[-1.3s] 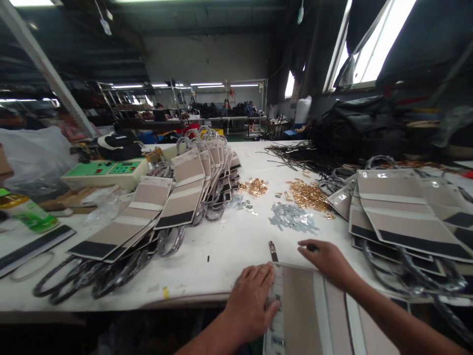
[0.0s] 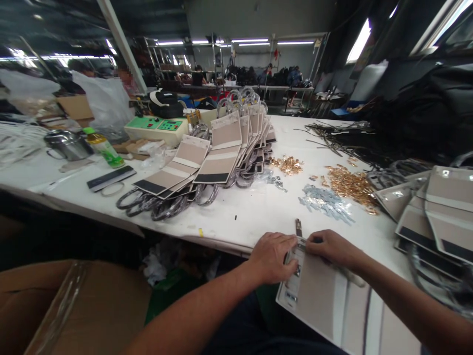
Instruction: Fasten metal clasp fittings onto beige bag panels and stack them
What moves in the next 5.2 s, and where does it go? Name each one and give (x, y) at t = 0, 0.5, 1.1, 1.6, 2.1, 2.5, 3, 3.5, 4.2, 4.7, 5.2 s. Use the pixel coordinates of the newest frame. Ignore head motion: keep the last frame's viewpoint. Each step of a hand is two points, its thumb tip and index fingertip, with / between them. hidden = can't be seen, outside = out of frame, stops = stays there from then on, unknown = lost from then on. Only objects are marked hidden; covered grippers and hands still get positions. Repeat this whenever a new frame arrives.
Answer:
beige striped bag panel: (347, 308) (350, 312) (349, 311) (351, 311) (355, 306) (353, 300) (345, 293) (345, 299) (338, 294) (346, 299) (352, 301)
grey hand pressing tool: (349, 275) (349, 277) (346, 275) (312, 241) (313, 239) (344, 239) (331, 240) (308, 233) (304, 234) (313, 230) (313, 234)
left hand: (297, 263)/(300, 241) (298, 263)/(300, 240) (298, 264)/(300, 241) (294, 244)/(292, 232) (303, 243)/(292, 245) (303, 240)/(291, 244) stops
right hand: (305, 247)/(309, 253) (306, 246)/(309, 252) (303, 245)/(307, 251) (302, 247)/(306, 250) (304, 245)/(305, 247) (344, 210)/(351, 230) (352, 220)/(357, 236) (299, 201)/(310, 222) (301, 208)/(314, 228) (317, 209)/(329, 231) (319, 213)/(328, 236)

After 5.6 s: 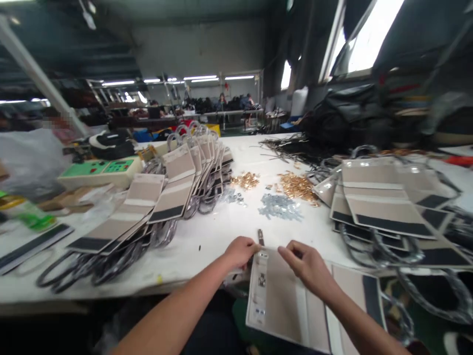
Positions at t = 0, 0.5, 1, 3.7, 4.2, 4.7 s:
beige striped bag panel: (314, 304) (330, 308) (369, 291) (310, 247) (310, 287) (310, 329)
grey hand pressing tool: (297, 253) hidden hidden hidden hidden (310, 278)
left hand: (261, 247)/(256, 259) (323, 277)/(310, 275) (303, 252)/(315, 226) (269, 230)/(260, 219) (223, 326)/(203, 272) (250, 280)/(242, 284)
right hand: (283, 249)/(291, 264) (372, 305)/(354, 286) (421, 299)/(390, 282) (352, 222)/(332, 222) unknown

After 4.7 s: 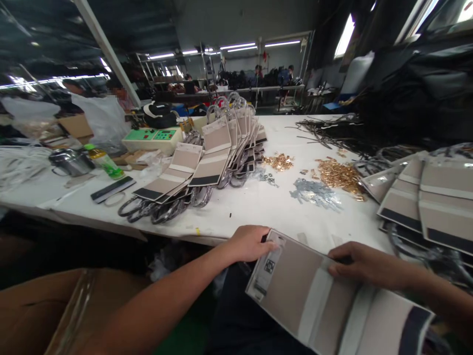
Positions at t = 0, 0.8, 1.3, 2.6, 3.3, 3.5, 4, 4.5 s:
beige striped bag panel: (336, 301) (322, 293) (324, 294) (319, 286) (316, 273) (315, 275) (311, 272) (324, 278)
small silver backing plate: hidden hidden hidden hidden hidden hidden (301, 196) (287, 258)
left hand: (277, 247)/(269, 248) (276, 242)/(268, 230) (274, 245)/(275, 238) (268, 240)/(272, 231) (273, 243)/(274, 232) stops
right hand: (325, 270)/(333, 278) (289, 247)/(284, 244) (287, 242)/(285, 245) (286, 241)/(280, 233) (298, 203)/(299, 201) (296, 198)/(299, 198) (302, 195)/(303, 200) (291, 256)/(288, 241)

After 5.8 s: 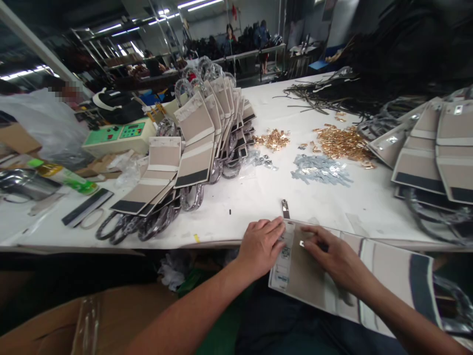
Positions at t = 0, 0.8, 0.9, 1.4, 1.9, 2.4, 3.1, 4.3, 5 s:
beige striped bag panel: (358, 276) (346, 278) (347, 278) (347, 277) (345, 277) (337, 275) (338, 276) (332, 278) (333, 277)
grey hand pressing tool: (340, 288) (326, 272) (327, 273) (331, 274) (317, 231) (307, 222) (299, 225) hidden (280, 213)
small silver backing plate: (302, 244) (285, 228) (286, 228) (289, 222) (289, 230) stops
left hand: (284, 244)/(286, 226) (285, 239)/(287, 223) (285, 235)/(288, 224) (286, 231)/(289, 227) (287, 228)/(291, 227) (286, 226)/(291, 226) (284, 222)/(284, 213) (290, 225)/(283, 227) (288, 224)/(284, 224)
right hand: (305, 240)/(298, 231) (287, 227)/(288, 232) (288, 227)/(290, 232) (298, 230)/(295, 231) (319, 204)/(319, 201) (325, 191)/(334, 213) (300, 200)/(314, 222) unknown

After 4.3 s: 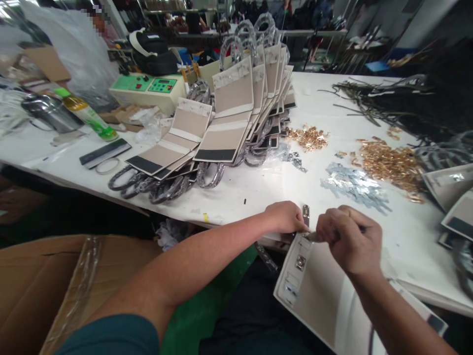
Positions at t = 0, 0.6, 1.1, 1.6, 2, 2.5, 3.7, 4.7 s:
beige striped bag panel: (351, 306) (352, 303) (351, 300) (352, 296) (346, 297) (342, 270) outside outside
grey hand pressing tool: hidden (318, 221) (314, 238) (326, 240) (329, 238) (358, 244) outside (391, 229)
left hand: (310, 232)/(300, 231) (307, 230)/(301, 229) (309, 233)/(301, 230) (309, 231)/(301, 229) (308, 231)/(301, 228) (316, 226)/(306, 226) (321, 229)/(336, 224) (343, 249)/(343, 234)

